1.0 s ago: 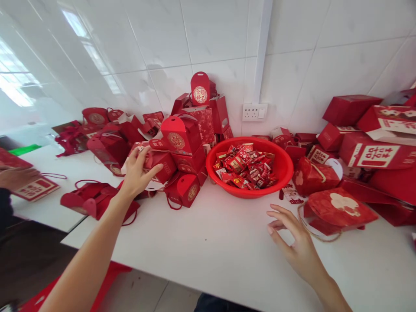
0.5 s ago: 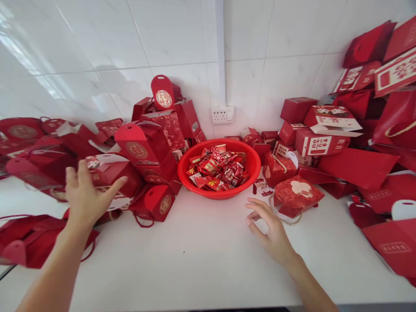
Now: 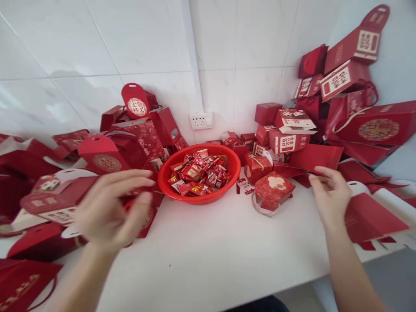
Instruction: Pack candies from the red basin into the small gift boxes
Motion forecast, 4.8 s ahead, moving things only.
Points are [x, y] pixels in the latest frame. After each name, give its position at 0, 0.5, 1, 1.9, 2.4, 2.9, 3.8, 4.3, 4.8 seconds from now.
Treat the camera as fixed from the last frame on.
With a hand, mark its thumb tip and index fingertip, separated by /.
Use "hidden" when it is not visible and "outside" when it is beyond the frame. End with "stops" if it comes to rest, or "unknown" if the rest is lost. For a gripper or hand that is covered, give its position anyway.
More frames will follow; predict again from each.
red gift box with white interior and open flaps: [370, 215] [370, 215] [374, 214] [212, 230] [206, 247] [204, 237] [208, 236] stops
handful of red-wrapped candies: hidden hidden hidden hidden hidden hidden [200, 180] [206, 171] [210, 173]
right hand: [309, 176]/[314, 170] outside [377, 223]/[404, 227] [230, 241]/[223, 220] [228, 261]/[227, 215] [224, 233]/[218, 197] [208, 187]/[204, 177] [211, 167]/[211, 161] [213, 159]/[210, 152]

